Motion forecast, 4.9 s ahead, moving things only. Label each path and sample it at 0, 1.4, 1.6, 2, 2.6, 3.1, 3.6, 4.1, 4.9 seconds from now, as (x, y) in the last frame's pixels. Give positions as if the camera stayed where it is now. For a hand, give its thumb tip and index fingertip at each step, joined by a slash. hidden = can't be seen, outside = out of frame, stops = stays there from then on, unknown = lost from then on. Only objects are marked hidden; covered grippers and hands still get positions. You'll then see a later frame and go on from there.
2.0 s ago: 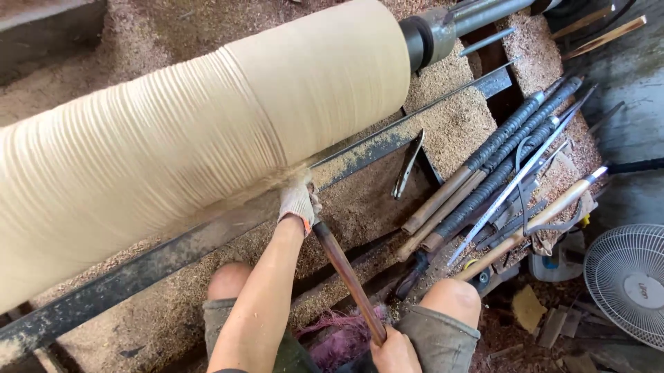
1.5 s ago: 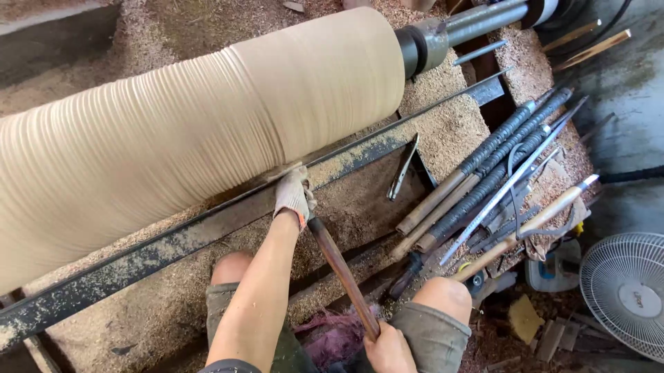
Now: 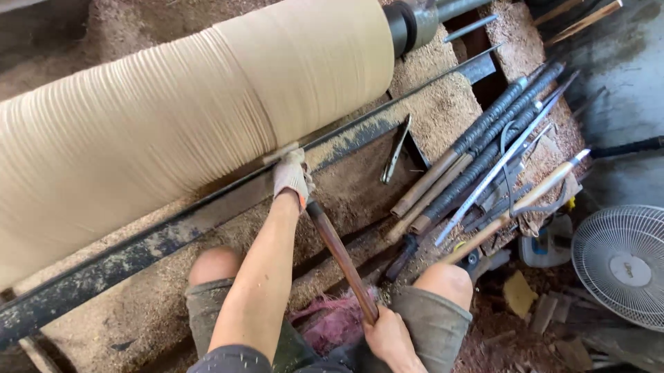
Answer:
long turning chisel with reddish-brown wooden handle: (335, 246) (339, 244) (339, 248) (338, 241) (341, 242) (341, 240) (342, 243) (344, 240) (346, 237)
left hand: (300, 151)/(303, 161) (300, 164)/(308, 175) (306, 155)/(310, 168) (306, 149)/(310, 159) (311, 145)/(314, 156) (309, 151)/(313, 165) (320, 152)/(318, 163) (322, 157)/(321, 167) (319, 149)/(319, 162)
right hand: (367, 321)/(370, 314) (371, 315)/(373, 312) (369, 319)/(374, 313) (370, 315)/(372, 309) (369, 318)/(374, 313) (375, 313)/(376, 307) (370, 317)/(374, 311) (374, 316)/(376, 311) (376, 311)/(378, 301)

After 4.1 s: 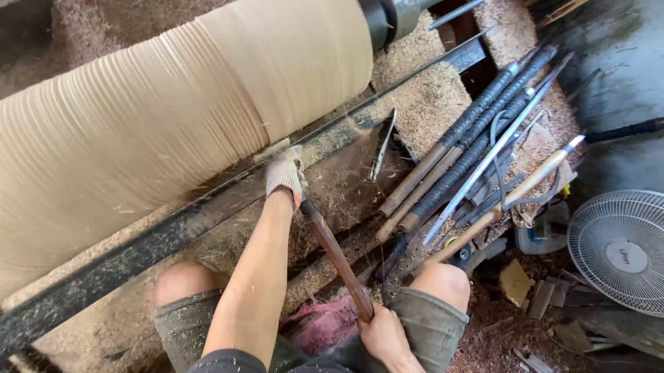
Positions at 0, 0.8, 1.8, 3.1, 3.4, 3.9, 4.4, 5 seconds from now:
long turning chisel with reddish-brown wooden handle: (329, 242) (331, 239) (329, 239) (339, 234) (340, 235) (340, 232) (339, 235) (343, 233)
left hand: (303, 157)/(302, 168) (299, 149)/(300, 163) (300, 148)/(302, 166) (301, 146)/(302, 159) (304, 144)/(304, 158) (302, 140)/(306, 153) (306, 143)/(308, 158) (308, 144)/(309, 156)
right hand: (362, 318)/(364, 312) (364, 311)/(367, 301) (362, 315)/(365, 308) (377, 303)/(378, 294) (375, 308)/(376, 295) (376, 303)/(377, 290) (371, 306)/(374, 297) (379, 303)/(381, 293)

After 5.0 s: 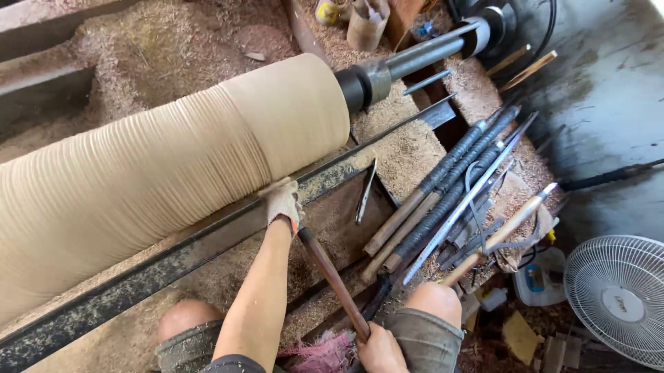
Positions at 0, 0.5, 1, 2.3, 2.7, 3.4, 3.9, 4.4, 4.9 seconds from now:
long turning chisel with reddish-brown wooden handle: (326, 265) (330, 264) (330, 265) (339, 255) (335, 257) (332, 258) (332, 258) (328, 260) (325, 263)
right hand: (360, 339)/(364, 330) (363, 336)/(366, 325) (360, 337)/(367, 327) (378, 323)/(382, 315) (375, 328)/(377, 319) (367, 326)/(372, 319) (367, 326)/(372, 319) (367, 328)/(370, 322) (364, 331)/(366, 325)

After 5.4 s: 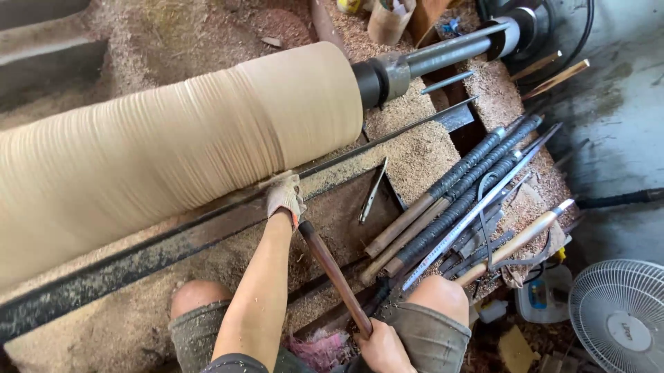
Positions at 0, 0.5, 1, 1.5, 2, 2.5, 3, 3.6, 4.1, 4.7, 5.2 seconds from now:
long turning chisel with reddish-brown wooden handle: (326, 261) (324, 263) (339, 259) (339, 257) (343, 256) (338, 258) (338, 258) (334, 262) (338, 257) (345, 253) (344, 257)
left hand: (295, 179)/(299, 181) (293, 179)/(297, 185) (311, 171)/(312, 179) (309, 173)/(311, 186) (309, 172)/(310, 183) (312, 170)/(313, 177) (309, 175)/(312, 181) (307, 172)/(309, 178) (316, 169)/(316, 179) stops
right hand: (358, 336)/(363, 330) (356, 335)/(362, 324) (364, 332)/(373, 326) (375, 330)/(377, 321) (375, 324)/(382, 319) (365, 332)/(373, 326) (369, 328)/(375, 325) (361, 335)/(368, 327) (363, 334)/(368, 326) (380, 328)/(383, 318) (374, 327)/(378, 317)

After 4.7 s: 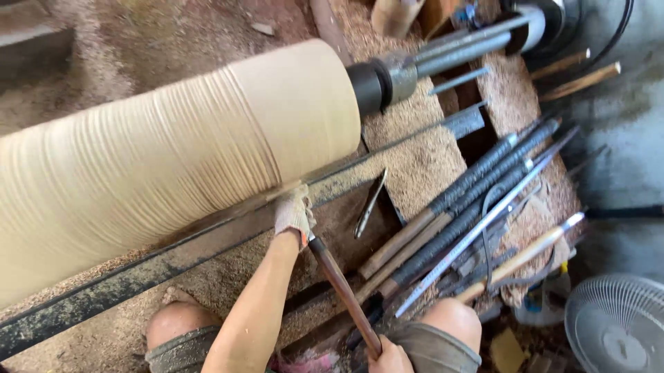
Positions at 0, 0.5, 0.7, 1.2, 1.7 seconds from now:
right hand: (370, 352)/(373, 341) (363, 356)/(368, 344) (360, 357)/(366, 347) (351, 367)/(363, 355) (378, 349)/(381, 337)

